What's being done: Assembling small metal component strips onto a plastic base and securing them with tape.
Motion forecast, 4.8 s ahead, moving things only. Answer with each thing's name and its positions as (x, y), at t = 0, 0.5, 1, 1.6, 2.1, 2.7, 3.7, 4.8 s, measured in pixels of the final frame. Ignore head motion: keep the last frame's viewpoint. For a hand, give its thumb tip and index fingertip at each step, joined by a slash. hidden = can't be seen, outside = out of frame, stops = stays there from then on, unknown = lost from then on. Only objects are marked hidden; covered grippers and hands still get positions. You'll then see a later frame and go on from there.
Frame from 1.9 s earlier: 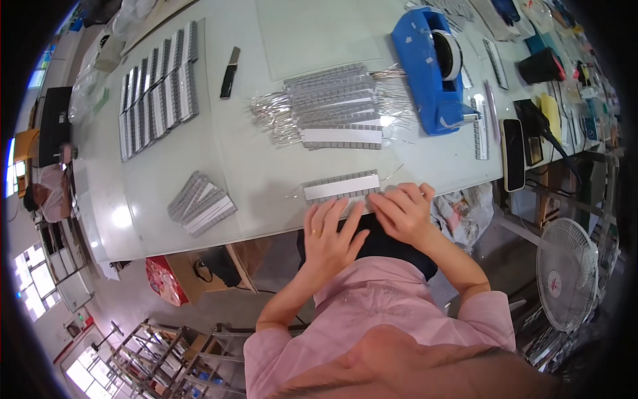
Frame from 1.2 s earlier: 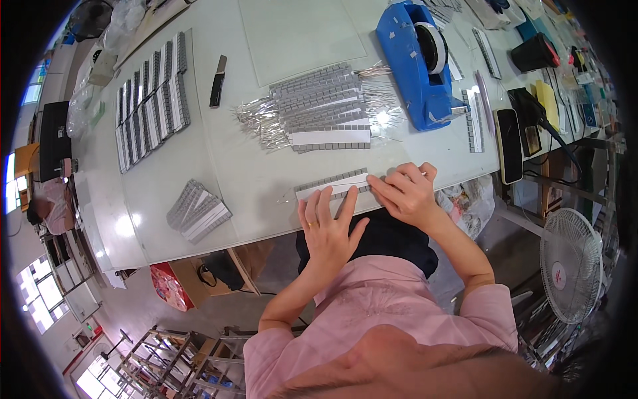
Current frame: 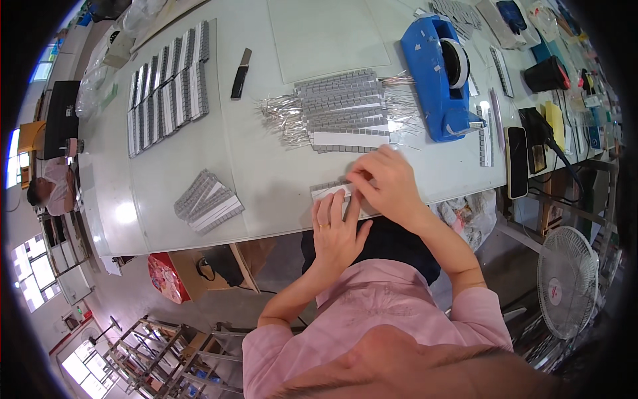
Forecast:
grey and white strip with wire leads: (347, 190) (347, 189) (345, 188) (346, 188) (348, 188) (347, 188) (216, 215) (216, 215)
grey and white strip with wire leads: (349, 140) (349, 140) (349, 140) (349, 140) (349, 140) (349, 140) (355, 168) (356, 181)
right hand: (348, 179)/(355, 175) (365, 185)/(373, 183) (481, 118)/(484, 109) (466, 141)/(471, 140) (372, 192)/(375, 187) (375, 177)/(380, 153) (374, 184)/(368, 175) (411, 183)/(409, 174)

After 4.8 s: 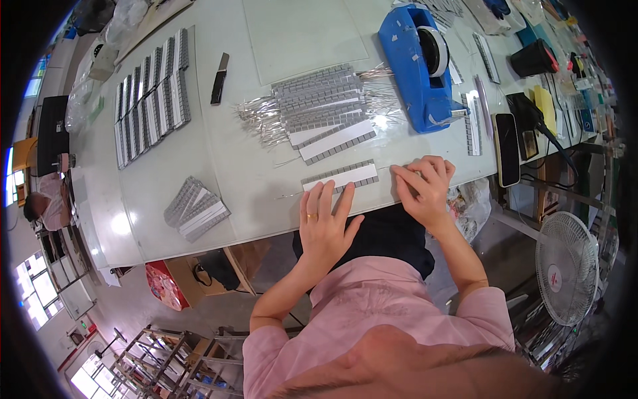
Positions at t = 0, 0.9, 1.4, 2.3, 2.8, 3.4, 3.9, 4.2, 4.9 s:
right hand: (398, 177)/(394, 169) (309, 185)/(319, 180) (347, 174)/(352, 173) (371, 164)/(375, 160) (356, 176)/(365, 172) (466, 111)/(468, 106) (462, 127)/(466, 124) (399, 170)/(401, 165) (367, 181)/(370, 171)

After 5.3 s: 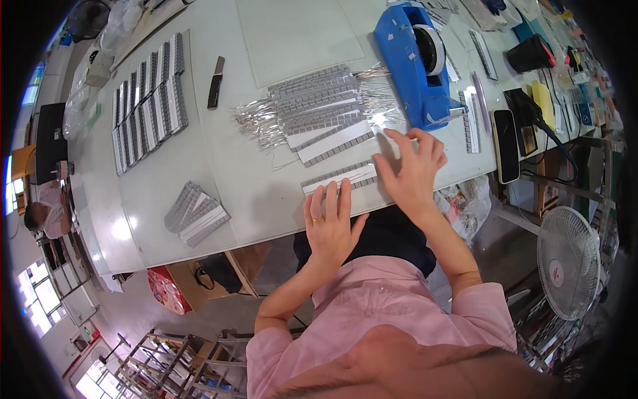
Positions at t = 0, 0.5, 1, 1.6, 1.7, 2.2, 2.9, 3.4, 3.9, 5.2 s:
grey and white strip with wire leads: (339, 181) (283, 225) (205, 227) stops
grey and white strip with wire leads: (335, 143) (338, 142) (343, 183) (337, 186) (337, 185) (339, 175) (351, 168) (345, 161) (340, 190) (341, 189)
grey and white strip with wire leads: hidden (319, 133) (330, 164) (339, 151) stops
left hand: (362, 214)/(346, 182) (276, 231)/(280, 224) (253, 240)/(250, 228) (354, 223)/(342, 195) (352, 224)/(340, 196) (353, 222)/(344, 195) (352, 189)/(343, 160) (344, 184)/(338, 156) (352, 222)/(353, 198) (364, 223)/(358, 195)
right hand: (379, 158)/(386, 134) (354, 151)/(340, 136) (354, 193)/(349, 181) (358, 186)/(356, 169) (358, 182)/(356, 164) (391, 149)/(397, 139) (390, 150)/(392, 146) (403, 148)/(407, 135) (410, 185)/(408, 177) (380, 193)/(375, 180)

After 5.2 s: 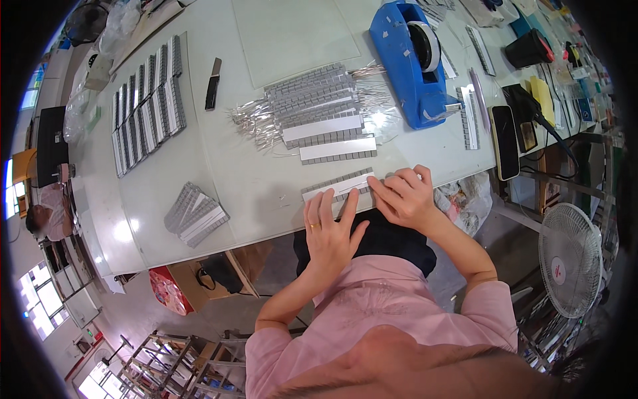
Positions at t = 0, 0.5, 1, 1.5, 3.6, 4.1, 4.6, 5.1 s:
grey and white strip with wire leads: (339, 188) (336, 188) (335, 190) (337, 188) (337, 187) (338, 193) (203, 227) (204, 226)
grey and white strip with wire leads: (338, 150) (338, 150) (338, 150) (338, 150) (338, 150) (338, 150) (335, 160) (330, 186)
left hand: (363, 222)/(356, 194) (364, 223)/(347, 192) (361, 224)/(344, 198) (361, 222)/(347, 193) (361, 217)/(346, 190) (348, 217)/(340, 194) (203, 235)/(201, 226) (338, 229)/(333, 210)
right hand: (378, 192)/(373, 179) (358, 193)/(353, 181) (305, 196)/(315, 190) (351, 185)/(361, 181) (365, 187)/(367, 179) (374, 164)/(376, 146) (351, 181)/(347, 163) (365, 200)/(360, 188)

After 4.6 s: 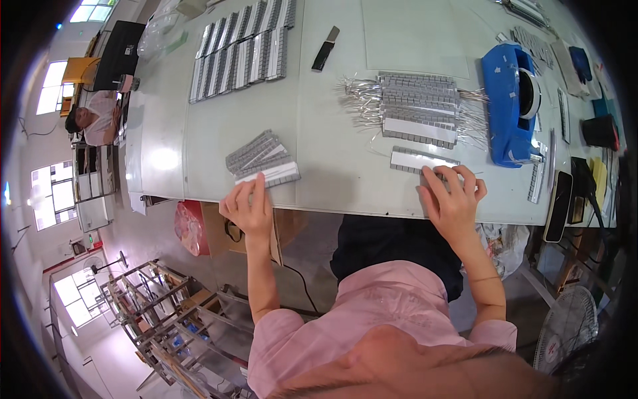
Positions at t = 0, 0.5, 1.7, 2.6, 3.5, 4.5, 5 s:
grey and white strip with wire leads: (425, 163) (409, 185) (409, 188) (409, 186) hidden (409, 186) (410, 185)
left hand: (263, 185)/(266, 175) (397, 227)/(400, 207) (419, 226)/(414, 193) (414, 221)/(417, 190) unknown
right hand: (425, 188)/(428, 170) (430, 210)/(431, 197) (386, 182)/(400, 176) (422, 183)/(431, 180) (533, 156)/(537, 152) (431, 194)/(436, 192) (437, 179)/(452, 150)

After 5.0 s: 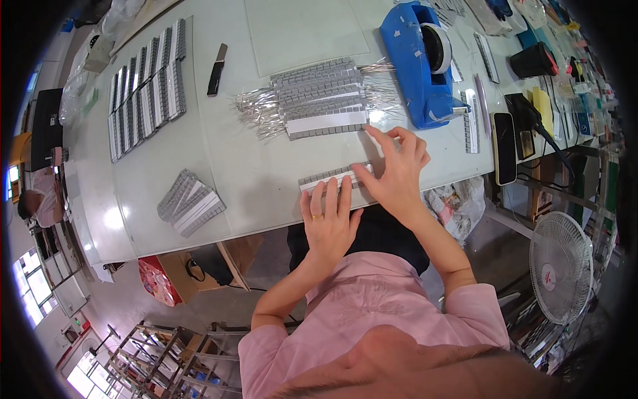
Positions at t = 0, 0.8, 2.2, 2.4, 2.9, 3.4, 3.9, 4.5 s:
grey and white strip with wire leads: (336, 180) (196, 213) stops
grey and white strip with wire leads: (327, 123) (329, 133) (343, 181) stops
left hand: (356, 209)/(348, 180) (197, 222)/(193, 208) (367, 217)/(362, 187) (370, 219)/(362, 187) (369, 216)/(352, 182) (361, 216)/(352, 187) (359, 214)/(351, 184) (358, 212)/(349, 182)
right hand: (363, 164)/(369, 131) (353, 149)/(342, 138) (392, 183)/(390, 174) (384, 184)/(382, 173) (364, 180)/(369, 174) (312, 188)/(318, 185) (356, 178)/(365, 175) (454, 130)/(457, 123)

